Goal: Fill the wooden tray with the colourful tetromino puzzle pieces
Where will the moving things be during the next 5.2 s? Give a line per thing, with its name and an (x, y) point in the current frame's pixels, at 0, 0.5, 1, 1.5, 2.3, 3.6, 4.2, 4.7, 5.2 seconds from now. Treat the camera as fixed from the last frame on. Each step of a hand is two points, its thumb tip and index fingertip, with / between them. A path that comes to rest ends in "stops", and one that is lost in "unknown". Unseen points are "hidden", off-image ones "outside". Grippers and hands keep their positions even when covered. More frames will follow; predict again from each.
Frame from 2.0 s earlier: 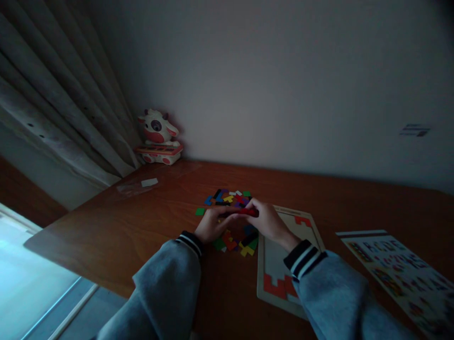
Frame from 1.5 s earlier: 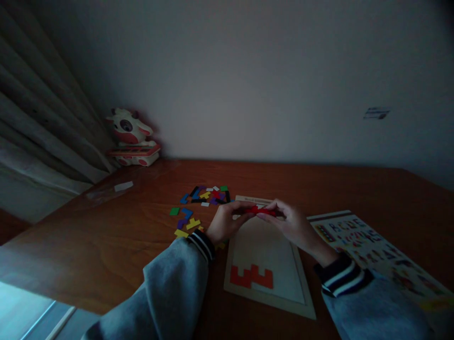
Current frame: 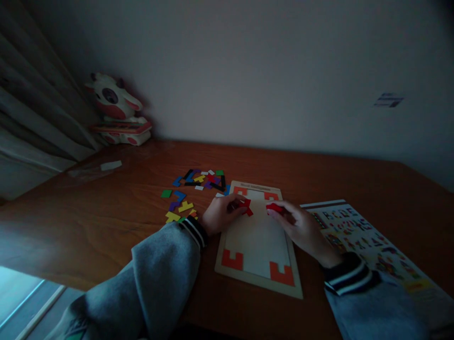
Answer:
red Z-shaped puzzle piece: (245, 206) (256, 216) (250, 213) (247, 220) (235, 236) (232, 248) (231, 254) stops
red Z-shaped puzzle piece: (276, 209) (276, 214) (276, 218) (278, 217) (281, 213) (280, 215) (280, 216) (277, 219) (284, 257)
red Z-shaped puzzle piece: hidden (266, 222) (261, 219) (265, 216) (269, 212) (268, 215) (270, 220) (262, 223) (256, 221)
red Z-shaped puzzle piece: (274, 207) (275, 211) (275, 215) (277, 214) (280, 210) (278, 212) (279, 213) (276, 216) (280, 219)
left hand: (245, 209)/(247, 202) (252, 221)/(256, 213) (255, 216)/(255, 211) (250, 225)/(254, 218) (244, 234)/(243, 230) (237, 243)/(238, 240) (248, 229)/(249, 225) (255, 229)/(257, 219) (254, 227)/(257, 218)
right hand: (272, 212)/(268, 207) (272, 217)/(270, 210) (270, 221)/(269, 216) (273, 219)/(272, 212) (279, 214)/(278, 209) (277, 218)/(276, 210) (275, 218)/(272, 212) (273, 221)/(268, 217) (275, 222)/(269, 222)

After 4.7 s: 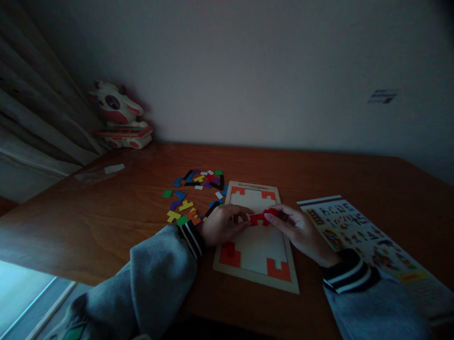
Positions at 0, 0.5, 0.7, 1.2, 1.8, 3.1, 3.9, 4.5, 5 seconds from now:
red Z-shaped puzzle piece: (272, 214) (279, 250) (279, 250) (280, 253) (276, 229) (281, 252) (280, 257) stops
red Z-shaped puzzle piece: (258, 219) (252, 218) (252, 217) (251, 217) (256, 219) (271, 230) stops
red Z-shaped puzzle piece: (271, 212) (275, 215) (275, 216) (273, 220) (273, 208) (291, 237) (290, 235) (286, 223) (277, 213)
left hand: (251, 225)/(254, 215) (250, 223)/(253, 215) (249, 222)/(255, 211) (249, 224)/(253, 217) (249, 222)/(254, 212) (253, 226)/(254, 228) stops
right hand: (268, 217)/(264, 213) (270, 218)/(265, 218) (272, 223)/(263, 212) (269, 249)/(268, 235) (266, 228)/(264, 217) (279, 243)/(279, 248) (276, 258)/(278, 245) (272, 236)/(278, 234) (269, 238)/(270, 227)

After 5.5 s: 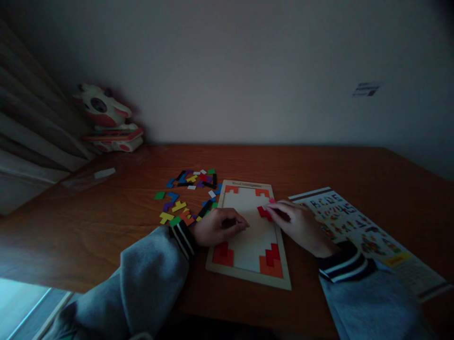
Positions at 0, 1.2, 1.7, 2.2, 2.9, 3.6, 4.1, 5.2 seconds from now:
red Z-shaped puzzle piece: (265, 212) (265, 198) (263, 195) stops
red Z-shaped puzzle piece: (272, 202) (274, 191) (277, 195) (248, 196) (237, 204) (239, 209) (234, 202) (229, 195)
left hand: (246, 227)/(248, 229) (245, 229)/(249, 231) (246, 229)/(248, 231) (234, 204)/(233, 192) (236, 210)/(238, 195) (232, 207)/(235, 202) (240, 226)/(245, 214) (233, 217)/(236, 206)
right hand: (271, 210)/(265, 209) (268, 203)/(266, 197) (272, 199)/(274, 198) (247, 201)/(246, 196) (242, 213)/(236, 205) (242, 213)/(242, 204) (250, 207)/(246, 203) (248, 210)/(245, 210)

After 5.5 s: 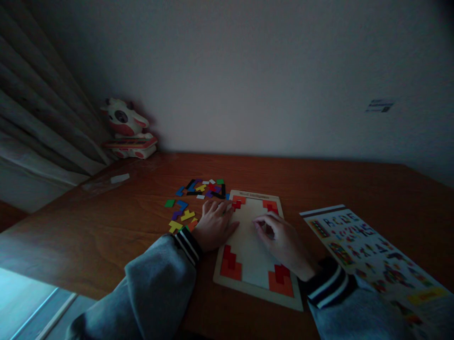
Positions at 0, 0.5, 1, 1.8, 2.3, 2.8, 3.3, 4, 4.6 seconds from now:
red Z-shaped puzzle piece: (211, 188) (211, 188) (211, 188) (211, 188) hidden hidden hidden (207, 196) (234, 223)
black bar puzzle piece: hidden hidden hidden hidden hidden (208, 201) (208, 214) (208, 214) hidden
left hand: (239, 223)/(237, 211) (245, 235)/(243, 212) (239, 223)/(240, 209) (211, 221)/(207, 191) (215, 200)/(215, 187) (211, 201)/(215, 197) (208, 197)/(209, 194) (210, 199)/(207, 191) (235, 229)/(244, 217)
right hand: (257, 225)/(254, 225) (257, 225)/(254, 225) (280, 206)/(278, 200) (270, 218)/(271, 203) (271, 218)/(271, 203) (272, 218)/(271, 205) (271, 219)/(271, 204) (271, 219)/(271, 204) (258, 227)/(253, 222)

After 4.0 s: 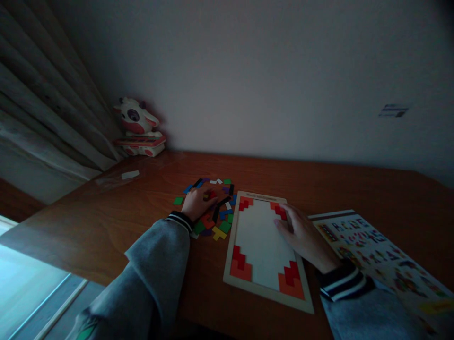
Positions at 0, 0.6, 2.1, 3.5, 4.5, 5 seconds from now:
red Z-shaped puzzle piece: (215, 195) (244, 222) (268, 218) (263, 223) (286, 202) (279, 208)
left hand: (218, 198)/(215, 190) (244, 228)/(253, 217) (231, 224)/(242, 212) (222, 209)/(224, 201) (225, 213)/(231, 209) (232, 220)/(238, 221)
right hand: (279, 221)/(278, 206) (267, 228)/(261, 223) (274, 217)/(273, 219) (269, 222)/(267, 224) (295, 205)/(291, 216) (285, 210)/(290, 209)

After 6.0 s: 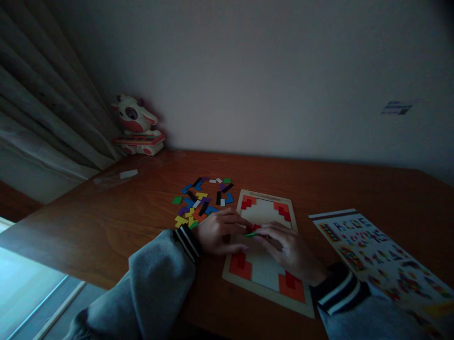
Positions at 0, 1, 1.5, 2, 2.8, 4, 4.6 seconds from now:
red Z-shaped puzzle piece: (253, 228) (240, 212) (247, 217) (247, 218) (257, 217) (215, 244) (215, 244)
green square puzzle piece: (250, 234) (266, 221) (261, 206) (259, 201) (260, 202) hidden hidden
left hand: (247, 251)/(251, 238) (237, 221)/(244, 217) (240, 228)/(247, 225) (239, 229)/(248, 224) (228, 208)/(233, 202) (188, 199)/(194, 194) (194, 197)/(202, 194)
right hand: (259, 240)/(252, 237) (268, 226)/(264, 221) (263, 217)/(259, 201) (270, 215)/(262, 200) (266, 218)/(263, 218) (230, 187)/(227, 184) (225, 181)/(229, 179)

